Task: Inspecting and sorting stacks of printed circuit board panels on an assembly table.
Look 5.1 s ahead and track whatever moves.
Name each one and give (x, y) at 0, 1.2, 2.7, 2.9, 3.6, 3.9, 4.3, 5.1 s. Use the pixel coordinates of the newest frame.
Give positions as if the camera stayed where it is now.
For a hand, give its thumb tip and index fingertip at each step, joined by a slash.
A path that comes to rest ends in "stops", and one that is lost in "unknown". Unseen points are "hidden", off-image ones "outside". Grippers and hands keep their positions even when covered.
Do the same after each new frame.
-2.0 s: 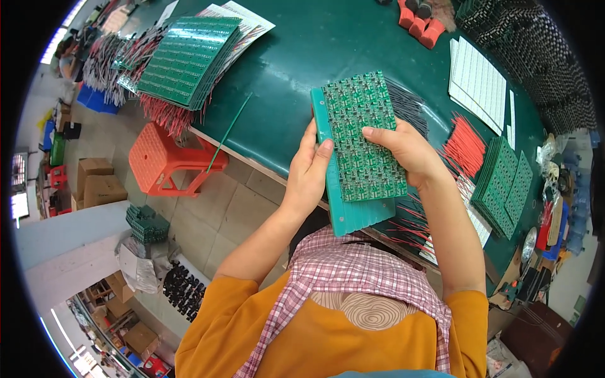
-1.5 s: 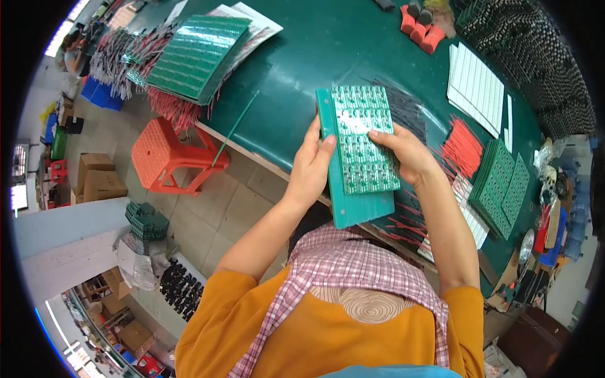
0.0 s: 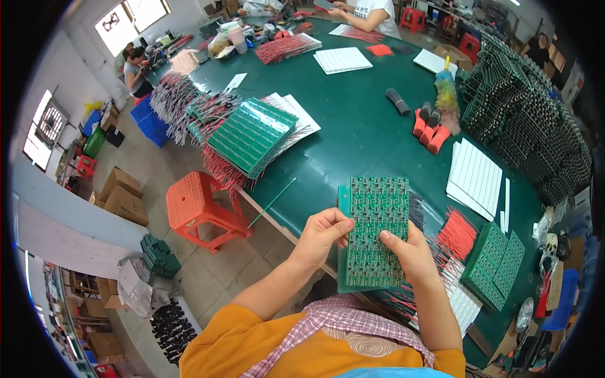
narrow green circuit board panel: (378, 232) (400, 211) (382, 143) stops
circuit board panel with red and black wires: hidden hidden hidden (364, 42) (364, 42) (361, 64) (374, 84) (426, 238)
thin green board edge strip: (350, 232) (270, 221) hidden hidden hidden hidden hidden hidden
left hand: (351, 220)/(349, 225) (269, 210)/(268, 211) (320, 216)/(320, 210) (318, 212)/(319, 207) (336, 81)/(331, 88) (343, 73)/(340, 73) (313, 104)/(316, 96) (331, 231)/(337, 210)
right hand: (385, 232)/(382, 218) (412, 215)/(403, 202) (423, 269)/(419, 264) (402, 289)/(399, 278) (409, 278)/(405, 270) (414, 272)/(409, 265) (419, 263)/(416, 252) (435, 247)/(430, 236)

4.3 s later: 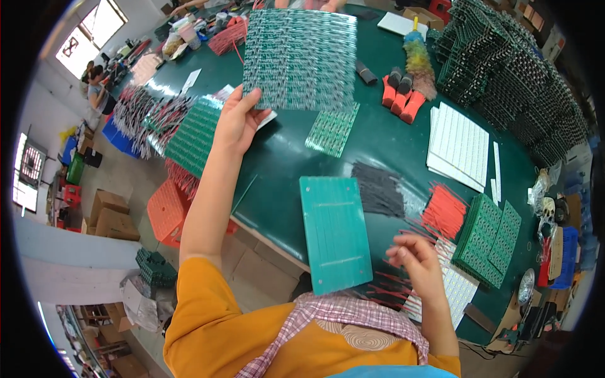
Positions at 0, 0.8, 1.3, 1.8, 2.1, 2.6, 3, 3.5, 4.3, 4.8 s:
circuit board panel with red and black wires: (300, 60) (382, 266) (362, 298) (358, 274) (353, 277) (355, 271) (338, 255) (322, 242) (357, 200) (451, 169)
left hand: (256, 92)/(259, 81) (289, 238)/(295, 211) (300, 179)/(305, 152) (303, 181)/(306, 147) (297, 184)/(299, 148) (296, 188)/(291, 149) (298, 166)/(301, 136) (299, 158)/(303, 125) (286, 139)/(289, 108) (278, 109)/(298, 103)
right hand: (402, 251)/(398, 239) (415, 239)/(410, 225) (402, 247)/(390, 238) (398, 255)/(387, 251) (399, 254)/(388, 250) (394, 254)/(424, 224) (402, 244)/(393, 231) (396, 238)/(389, 226) (382, 211)/(368, 201) (393, 165)/(384, 160)

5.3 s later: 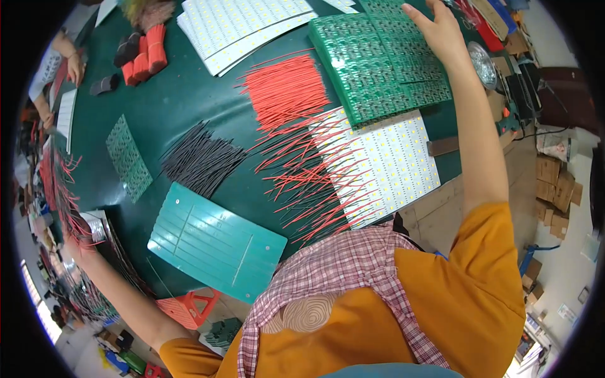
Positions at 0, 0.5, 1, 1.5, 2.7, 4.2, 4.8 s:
narrow green circuit board panel: (405, 40) (401, 46) (474, 64) (436, 85) (220, 189) (196, 232) (190, 239)
circuit board panel with red and black wires: (64, 194) (59, 188) (59, 171) (85, 144) hidden hidden hidden
teal grooved plastic jig board: (216, 242) (216, 242) (216, 242) (216, 242) (216, 242) (222, 260) (225, 260)
left hand: (66, 222)/(64, 209) (62, 214)/(60, 204) (60, 206)/(58, 193) (76, 166)/(76, 158) (166, 275)/(165, 238) (197, 261)/(195, 245) (198, 260)/(196, 245)
right hand: (395, 5)/outside (407, 9)/(407, 15) (490, 28)/(479, 24) (461, 58)/(457, 53) (202, 121)/(199, 113) (206, 242)/(194, 215) (201, 250)/(191, 226)

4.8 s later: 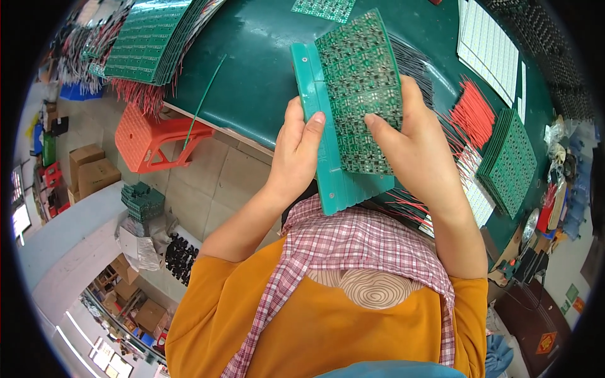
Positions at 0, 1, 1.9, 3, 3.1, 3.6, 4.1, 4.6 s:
narrow green circuit board panel: (362, 94) (364, 103) (363, 108) (387, 98) (364, 122) (380, 114) (373, 103) (366, 102)
teal grooved plastic jig board: (329, 142) (327, 141) (325, 141) (338, 85) (338, 85) (338, 85) (328, 136) (328, 137)
left hand: (317, 113)/(320, 101) (316, 114)/(317, 98) (318, 111)/(317, 90) (314, 187)/(308, 146) (278, 173)/(275, 146) (261, 108)/(248, 77) (319, 135)/(324, 119) (320, 135)/(324, 118)
right hand: (372, 114)/(385, 92) (384, 103)/(371, 99) (385, 106)/(373, 97) (393, 140)/(380, 100) (427, 145)/(444, 88) (389, 126)/(380, 111) (386, 97)/(382, 82) (375, 97)/(367, 90)

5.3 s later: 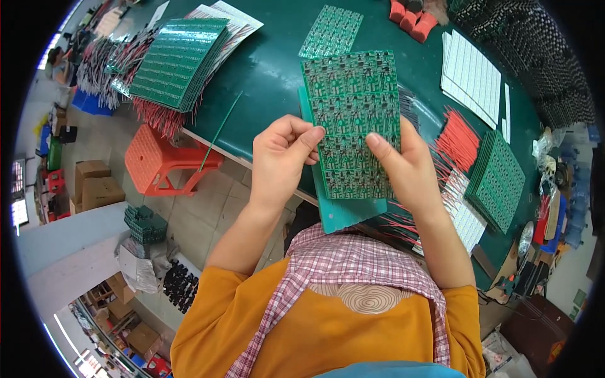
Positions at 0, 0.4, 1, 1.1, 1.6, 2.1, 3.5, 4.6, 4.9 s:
narrow green circuit board panel: (353, 125) (352, 102) (332, 31) (347, 26) (337, 27) (370, 26) (361, 30) stops
wide green circuit board panel: (499, 182) (499, 182) (499, 182) (499, 182) (499, 182) (499, 182) (473, 69) (437, 47) (436, 45)
thin green board edge strip: (315, 130) (261, 115) hidden hidden hidden hidden (267, 113) stops
left hand: (320, 130)/(318, 134) (267, 104)/(269, 108) (261, 108)/(254, 97) (282, 110)/(273, 95) (262, 115)/(258, 99) (249, 110)/(251, 92) (445, 83)/(450, 98) (415, 71)/(423, 84) (412, 70)/(420, 83)
right hand: (371, 138)/(369, 120) (375, 93)/(364, 87) (343, 44)/(351, 36) (348, 39)/(354, 31) (311, 63)/(336, 29) (335, 47)/(346, 28) (544, 67)/(510, 73) (510, 24)/(476, 41) (507, 24)/(475, 40)

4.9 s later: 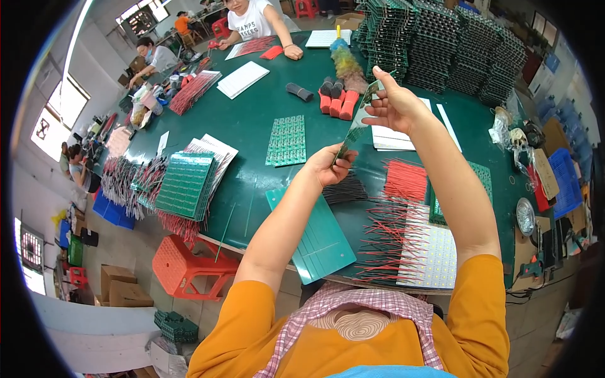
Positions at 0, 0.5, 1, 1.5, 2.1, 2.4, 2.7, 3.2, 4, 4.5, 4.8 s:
wide green circuit board panel: (360, 115) (361, 122) (352, 135) (343, 154) (337, 164) (337, 173) (335, 172) (335, 175) (336, 173) (332, 173) (338, 171)
left hand: (347, 147)/(356, 153) (335, 140)/(341, 147) (314, 153)/(313, 139) unknown
right hand: (373, 67)/(373, 95) (387, 94)/(378, 105) (401, 143)/(392, 127) (400, 161)/(390, 140) (394, 165)/(384, 142) (389, 175)/(376, 153) (387, 174)/(373, 154) (385, 177)/(372, 159) (388, 193)/(372, 179) (383, 204)/(362, 187) (366, 194)/(349, 187)

